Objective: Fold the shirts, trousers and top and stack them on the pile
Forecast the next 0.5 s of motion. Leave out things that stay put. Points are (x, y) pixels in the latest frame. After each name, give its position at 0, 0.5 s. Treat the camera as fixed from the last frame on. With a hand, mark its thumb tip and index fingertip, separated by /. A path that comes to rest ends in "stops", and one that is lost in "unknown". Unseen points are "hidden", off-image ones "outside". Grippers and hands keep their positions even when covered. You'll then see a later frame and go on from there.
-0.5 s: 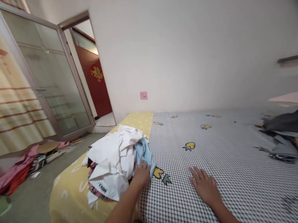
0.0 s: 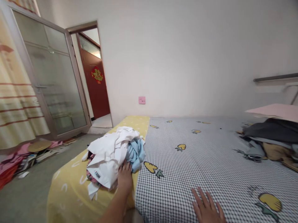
left hand: (128, 173)/(133, 165) (132, 202)/(138, 184)
right hand: (194, 204)/(192, 190) (197, 215)/(195, 199)

